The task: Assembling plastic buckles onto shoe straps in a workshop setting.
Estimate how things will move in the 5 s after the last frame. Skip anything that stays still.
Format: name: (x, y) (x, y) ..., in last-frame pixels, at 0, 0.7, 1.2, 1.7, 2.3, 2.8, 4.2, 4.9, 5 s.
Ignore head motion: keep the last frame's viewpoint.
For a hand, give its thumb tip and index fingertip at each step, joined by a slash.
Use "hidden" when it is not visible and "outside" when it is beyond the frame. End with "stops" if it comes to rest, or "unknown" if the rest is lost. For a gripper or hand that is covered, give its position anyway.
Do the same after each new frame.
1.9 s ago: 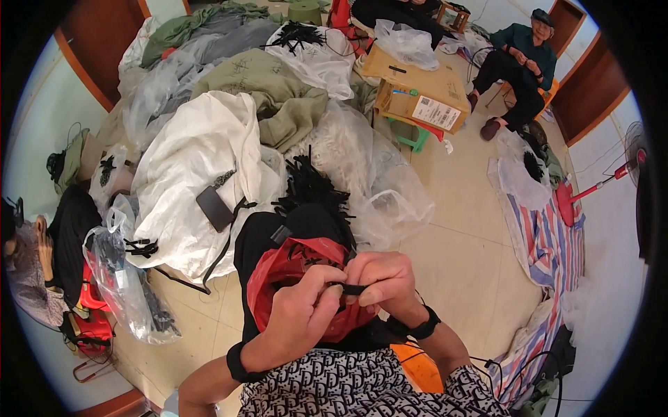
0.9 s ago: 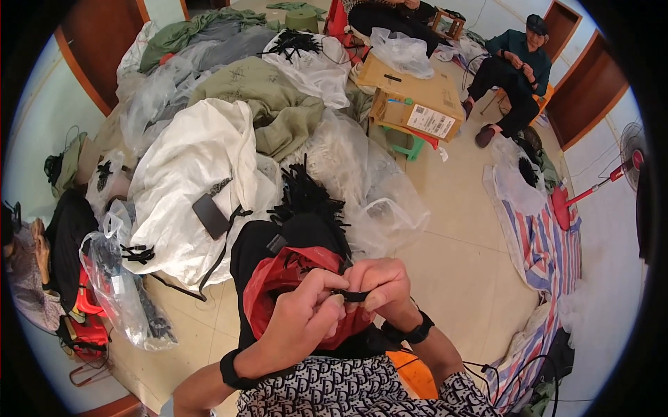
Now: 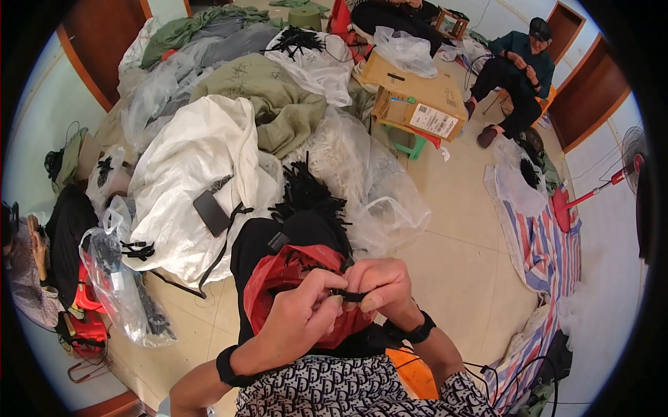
black strap with buckle: (349, 296) (344, 296) (323, 296) (326, 302) (323, 299) hidden hidden (329, 320) (330, 318)
right hand: (361, 310)/(360, 305) (352, 312)/(359, 302) (331, 312)/(343, 303) (326, 314)/(345, 304) (330, 318)/(334, 313) (322, 318)/(328, 313) (326, 325)/(325, 319) (340, 320)/(341, 314) (345, 316)/(347, 310)

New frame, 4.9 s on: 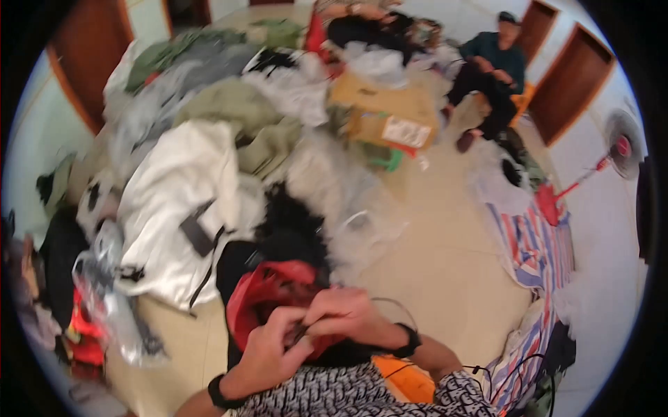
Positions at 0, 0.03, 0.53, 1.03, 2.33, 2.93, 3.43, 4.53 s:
black strap with buckle: (299, 332) (299, 330) (285, 322) (290, 313) (287, 339) (308, 335) (299, 337) (311, 348)
left hand: (307, 337)/(300, 317) (310, 338)/(303, 316) (291, 327)/(295, 312) (296, 317)/(293, 302) (289, 341)/(288, 339) (302, 339)/(301, 331) (293, 339)/(295, 334) (297, 344)/(304, 341)
right hand: (308, 332)/(308, 326) (312, 327)/(313, 321) (304, 323)/(302, 314) (306, 310)/(306, 305) (300, 335)/(288, 333) (316, 335)/(314, 330) (308, 334)/(312, 331) (321, 343)/(302, 339)

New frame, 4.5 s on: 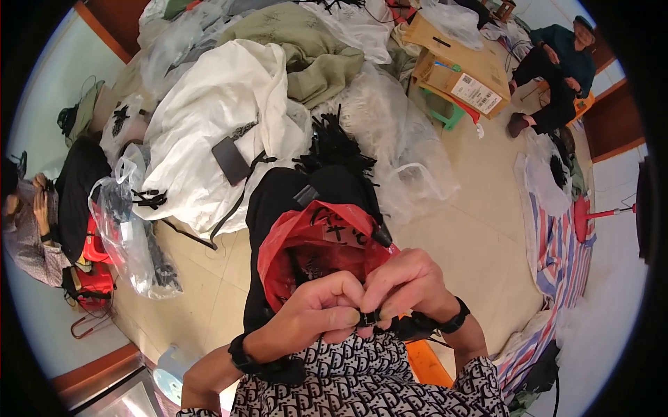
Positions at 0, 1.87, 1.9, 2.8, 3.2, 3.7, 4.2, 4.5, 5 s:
black strap with buckle: (368, 318) hidden hidden (352, 270) hidden hidden hidden hidden hidden
left hand: (355, 311)/(362, 308) (356, 257)/(350, 244) (353, 256)/(347, 243) (337, 274)/(342, 263) (346, 362)/(352, 357) (363, 293)/(356, 288) (400, 372)/(397, 367) (399, 382)/(397, 378) (402, 382)/(402, 378)
right hand: (381, 313)/(361, 305) (371, 254)/(362, 248) (369, 252)/(358, 247) (358, 273)/(367, 267) (363, 370)/(373, 355) (398, 160)/(402, 148) (228, 390)/(204, 378) (264, 381)/(265, 375) (251, 402)/(253, 388)

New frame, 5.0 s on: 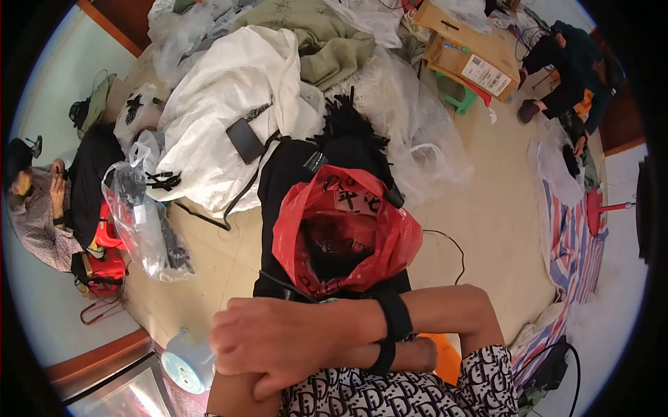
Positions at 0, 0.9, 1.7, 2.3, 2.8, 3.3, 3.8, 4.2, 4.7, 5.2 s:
red plastic bag: (343, 231) (337, 233) (336, 240) (331, 237) (327, 234) (329, 232) (330, 225) stops
black strap: hidden hidden hidden hidden hidden hidden (333, 256) (373, 223) (355, 323) (388, 270)
left hand: (414, 366)/(415, 361) (291, 273)/(294, 267) (292, 283)/(300, 269) (288, 284)/(302, 264) (285, 280)/(293, 265) (284, 279)/(295, 264) (314, 300)/(315, 269) (367, 277)/(367, 276) (343, 322)/(346, 327) (326, 253)/(323, 254)
right hand: (252, 372)/(256, 355) (376, 279)/(380, 277) (354, 276)/(349, 273) (336, 248)/(337, 241) (327, 263)/(334, 254) (343, 236)/(347, 231) (365, 258)/(358, 244) (374, 256)/(380, 233) (372, 330)/(364, 316) (379, 295)/(382, 280)

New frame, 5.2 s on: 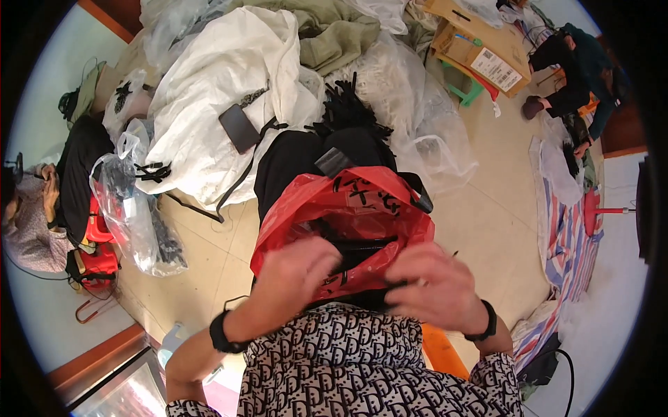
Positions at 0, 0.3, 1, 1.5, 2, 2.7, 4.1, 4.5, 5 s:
red plastic bag: (341, 229) (347, 234) (339, 227) (346, 215) stops
black strap: (402, 284) (366, 250) (349, 233) (364, 251) (365, 263) (376, 262) (372, 259) (373, 265) (377, 277)
small buckle: hidden hidden hidden (341, 250) (346, 251) (355, 253) (358, 257) (360, 268) (369, 277)
left hand: (333, 260)/(329, 261) (322, 256)/(327, 245) (317, 221)/(320, 224) (332, 248)/(354, 238) (342, 246)/(364, 244) (345, 255)/(367, 240) (348, 248)/(363, 248) (353, 260)/(364, 243) (361, 285)/(368, 259)
right hand: (391, 309)/(396, 295) (373, 268)/(381, 259) (361, 242)/(366, 235) (359, 262)/(360, 248) (362, 273)/(349, 242) (371, 277)/(363, 249) (367, 272)/(360, 244) (368, 277)/(364, 256) (374, 290)/(376, 269)

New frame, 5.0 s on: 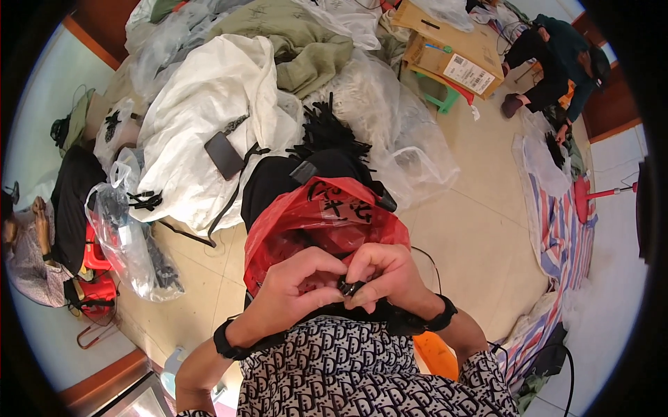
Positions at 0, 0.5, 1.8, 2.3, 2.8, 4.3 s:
black strap: (353, 288) (353, 291) (334, 293) (329, 289) (332, 289) (353, 305)
left hand: (339, 296)/(342, 272) (344, 302)/(347, 281) (338, 308)/(340, 281) (343, 303)/(346, 276) (357, 305)/(360, 277) (346, 313)/(349, 293)
right hand: (351, 300)/(351, 280) (353, 303)/(355, 281) (353, 297)/(352, 294) (347, 288)/(345, 289) (355, 289)/(353, 290) (357, 310)/(373, 303)

